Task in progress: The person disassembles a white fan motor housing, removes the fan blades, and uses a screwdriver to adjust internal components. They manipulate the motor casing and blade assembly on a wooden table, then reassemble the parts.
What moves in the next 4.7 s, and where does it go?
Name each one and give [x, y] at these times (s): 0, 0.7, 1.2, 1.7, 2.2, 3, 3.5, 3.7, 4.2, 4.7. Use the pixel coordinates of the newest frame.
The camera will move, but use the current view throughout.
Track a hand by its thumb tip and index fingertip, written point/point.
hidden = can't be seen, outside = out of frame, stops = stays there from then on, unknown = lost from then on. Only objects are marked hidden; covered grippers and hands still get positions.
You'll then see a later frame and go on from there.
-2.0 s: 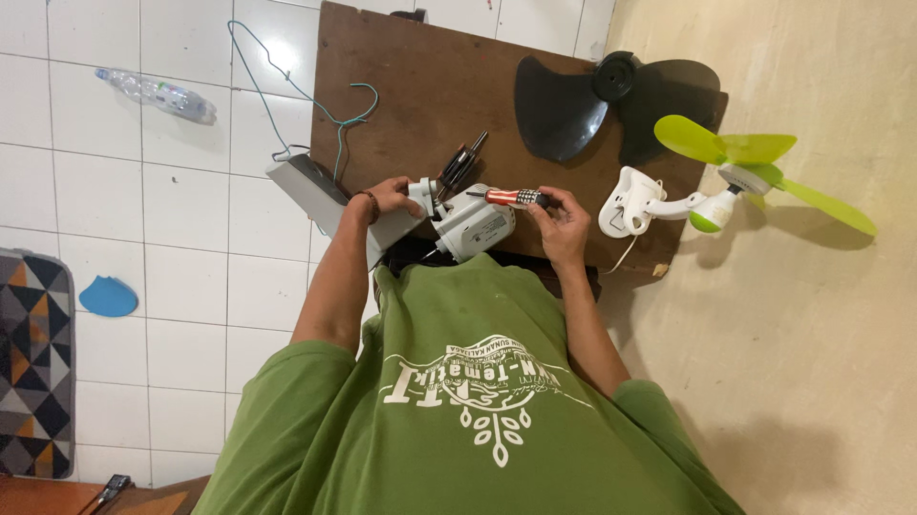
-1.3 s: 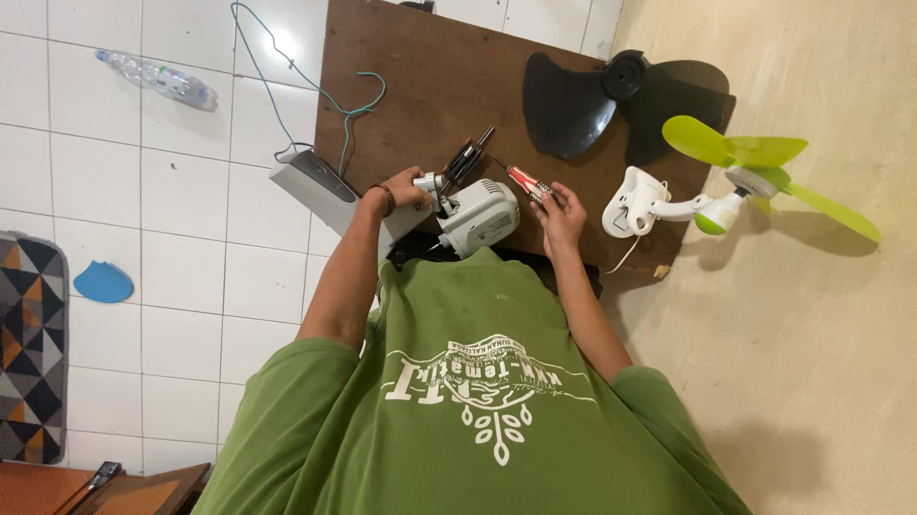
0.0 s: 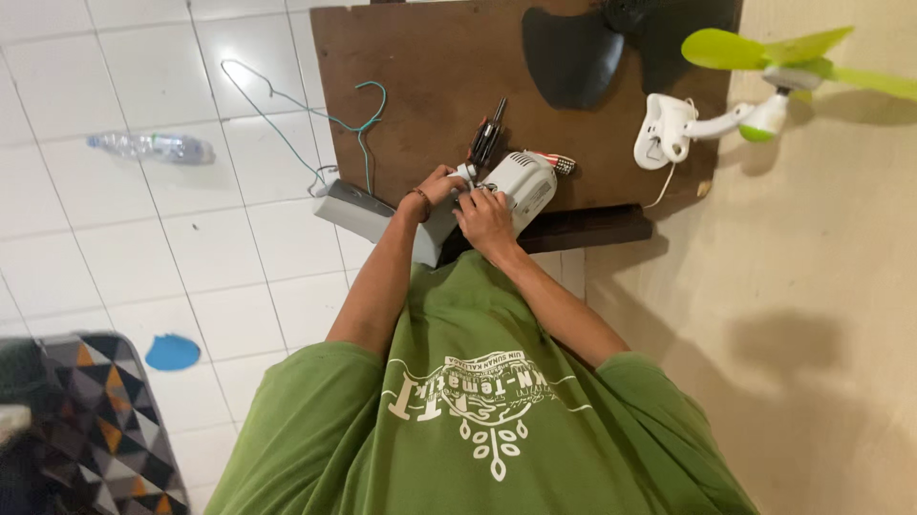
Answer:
white fan motor housing: [517, 189] [513, 192] [522, 187] [540, 193] [526, 191] stops
grey fan base with neck: [384, 222] [378, 221] [387, 222] [406, 237] [412, 205] [412, 205] [412, 205] [412, 205] [385, 196] [379, 191]
small silver bolt: hidden hidden [482, 191] [503, 193] [511, 189] [639, 134] [639, 103] stops
teal wire hanger: [305, 117] [305, 117] [305, 117] [305, 117] [305, 117] [305, 117] [305, 117] [305, 117] [305, 117] [323, 106]
left hand: [462, 185]/[458, 176] [464, 189]/[461, 187] [463, 193]/[460, 193] [465, 193]/[467, 174] [500, 185]/[496, 186] [497, 186]/[497, 184] [500, 189]/[499, 187] [501, 190]/[499, 188] [443, 216]/[421, 174] [443, 217]/[426, 174]
right hand: [457, 212]/[462, 200] [454, 215]/[462, 197] [482, 203]/[484, 192] [517, 196]/[511, 191] [515, 192]/[508, 186] [632, 137]/[629, 142] [622, 121]/[620, 122] [605, 145]/[606, 139] [555, 186]/[565, 158] [554, 186]/[563, 166]

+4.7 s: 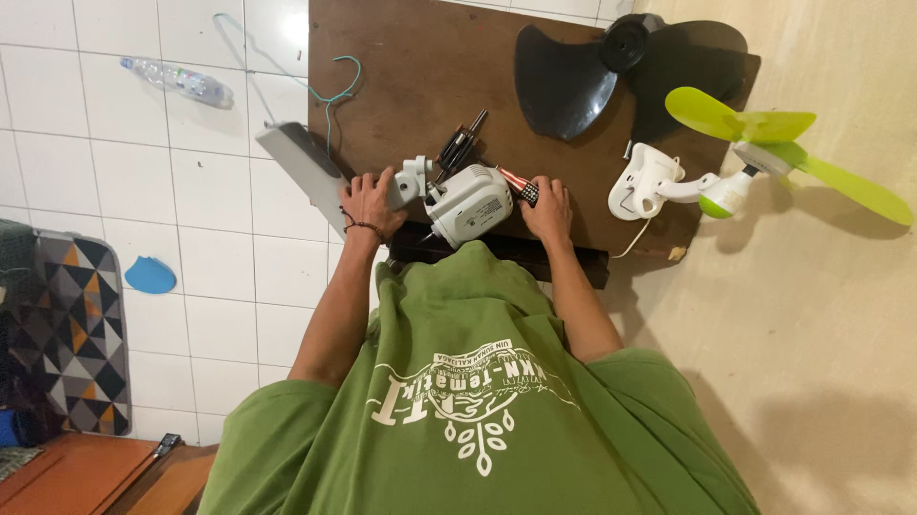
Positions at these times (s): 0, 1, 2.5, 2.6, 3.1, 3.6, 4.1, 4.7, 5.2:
red and white screwdriver with black cap: [517, 185] [516, 183] [518, 246] [515, 249] [510, 224] [488, 160] [487, 160] [507, 183] [520, 212]
white fan motor housing: [470, 205] [470, 205] [440, 181] [440, 180] [425, 187] [439, 180] [448, 188] [451, 207] [466, 195]
grey fan base with neck: [328, 179] [331, 124] [311, 115] stops
teal wire hanger: [291, 82] [294, 77] [234, 25] [234, 25] hidden hidden hidden hidden hidden
left hand: [403, 216]/[392, 169] [380, 186]/[379, 153] [446, 192]/[432, 196] [453, 178]/[439, 179] [436, 186]/[431, 167] [450, 190]/[443, 165] [463, 200]/[456, 175] [453, 219]/[460, 202] [460, 222]/[467, 193]
right hand: [521, 203]/[534, 185] [521, 200]/[533, 182] [511, 259]/[508, 258] [510, 262]/[506, 261] [520, 234]/[530, 225] [499, 157]/[512, 126] [490, 164]/[498, 129] [513, 185]/[527, 154] [521, 216]/[539, 196]

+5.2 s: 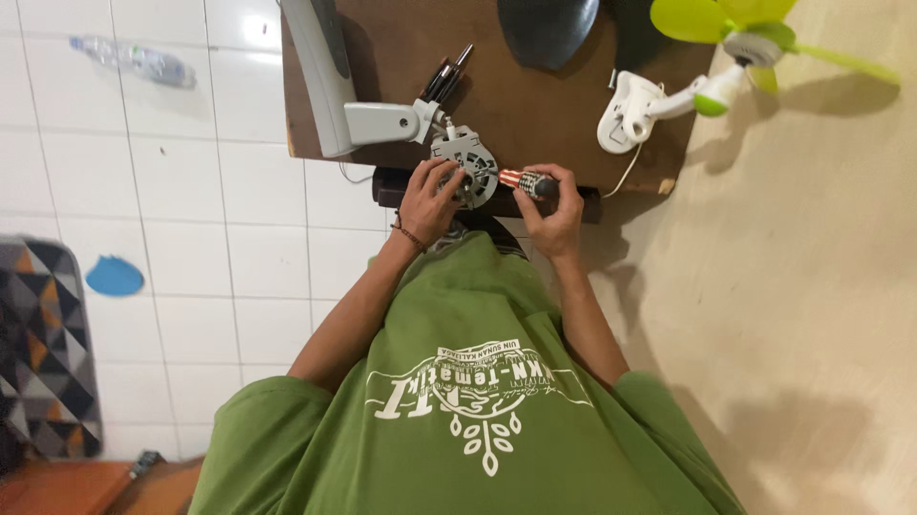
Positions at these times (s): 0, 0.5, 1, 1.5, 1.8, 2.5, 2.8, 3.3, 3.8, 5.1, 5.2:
red and white screwdriver with black cap: [521, 182] [522, 217] [518, 198] [510, 178] [509, 174] [494, 171] [500, 166] [491, 178] hidden [496, 172] [496, 170]
white fan motor housing: [466, 169] [491, 148] [491, 148] [476, 144] [473, 139] [473, 146] [468, 149] [468, 150] [468, 150] [472, 158] [473, 157]
left hand: [455, 202]/[462, 171] [442, 251]/[445, 239] [448, 232]/[453, 224] [475, 182]/[478, 114] [472, 182]/[477, 118] [470, 191]/[476, 126] [467, 192]/[476, 128] [468, 190]/[476, 127] [469, 189]/[475, 126] [464, 139]/[484, 129] [470, 138]/[490, 133]
right hand: [519, 190]/[536, 168] [519, 229]/[535, 215] [512, 212]/[527, 195] [505, 187]/[520, 169] [505, 185]/[521, 169] [482, 173]/[505, 162] [492, 174]/[507, 158] [484, 187]/[493, 165] [487, 202]/[488, 163] [484, 188]/[508, 151] [486, 186]/[507, 148]

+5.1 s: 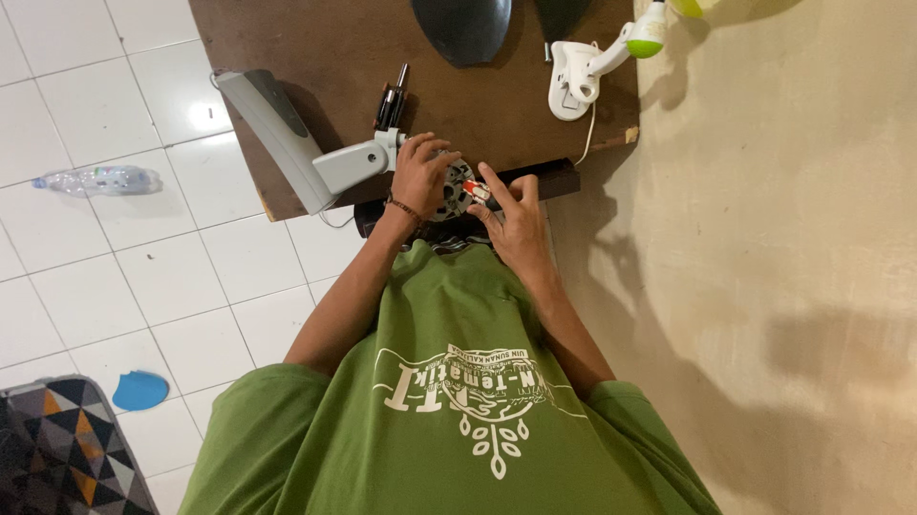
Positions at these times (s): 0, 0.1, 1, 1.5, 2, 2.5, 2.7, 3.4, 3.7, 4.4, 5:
red and white screwdriver with black cap: [477, 192] [476, 191] [484, 191] [482, 200] [480, 212] [478, 207] [482, 214] [477, 213] stops
left hand: [439, 169]/[456, 154] [444, 166]/[462, 156] [477, 199]/[495, 165] [479, 217]/[493, 159] [474, 226]/[481, 166] [474, 223]/[482, 168] [473, 223]/[486, 170] [474, 225]/[481, 186] [471, 216]/[481, 188] [467, 217]/[480, 193] [466, 221]/[475, 197]
right hand: [470, 211]/[482, 169] [471, 208]/[480, 167] [489, 206]/[487, 180] [488, 217]/[489, 189] [478, 228]/[476, 198] [477, 229]/[484, 195] [478, 223]/[477, 197] [474, 226]/[469, 205] stops

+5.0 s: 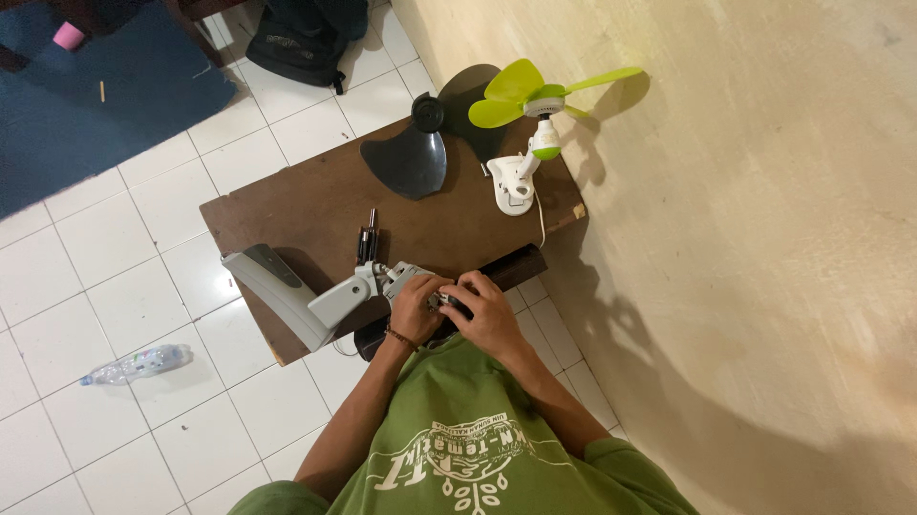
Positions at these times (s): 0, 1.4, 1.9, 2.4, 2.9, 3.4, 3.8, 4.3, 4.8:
red and white screwdriver with black cap: [447, 300] [447, 298] [450, 293] [450, 291] [454, 293] [452, 292] [457, 294] [461, 292] [487, 286]
left hand: [445, 306]/[447, 285] [443, 305]/[445, 281] [444, 300]/[444, 279] [409, 289]/[415, 273] [407, 292]/[414, 272] [407, 290]/[413, 272] [409, 289]/[414, 271] [409, 287]/[415, 270] [417, 276]/[434, 269]
right hand: [443, 312]/[441, 289] [444, 309]/[443, 287] [448, 304]/[441, 288] [450, 309]/[446, 289] [458, 305]/[452, 283] [462, 308]/[448, 280] [461, 306]/[450, 281] [458, 304]/[456, 278] [486, 293]/[487, 269]

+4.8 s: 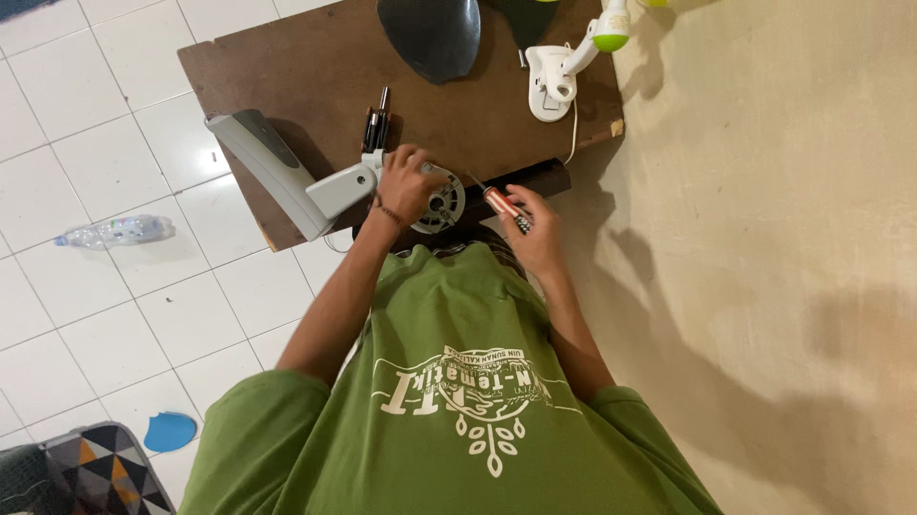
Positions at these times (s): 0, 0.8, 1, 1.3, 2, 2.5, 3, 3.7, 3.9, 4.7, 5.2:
red and white screwdriver with black cap: [504, 206] [519, 214] [520, 218] [526, 212] [535, 150] [503, 119] [505, 125] [500, 120] [504, 123] stops
white fan motor housing: [436, 199] [426, 203] [427, 204] [435, 201] [456, 194] [443, 180] [434, 182] [434, 181] [438, 180] [429, 178] [440, 174]
left hand: [425, 183]/[445, 178] [440, 195]/[444, 193] [441, 197]/[445, 191] [445, 187]/[454, 189] [465, 184]/[462, 182] [465, 170]/[463, 172] [452, 176]/[446, 177] [456, 179]/[446, 176] [454, 177]/[445, 172] [451, 170]/[443, 174] [454, 168]/[451, 171]
right hand: [502, 214]/[509, 186] [522, 224]/[531, 199] [521, 223]/[531, 199] [528, 218]/[536, 194] [537, 154]/[530, 128] [510, 119]/[490, 100] [510, 124]/[489, 106] [509, 122]/[488, 104] [508, 124]/[487, 106] [500, 127]/[477, 110] [498, 129]/[476, 115]

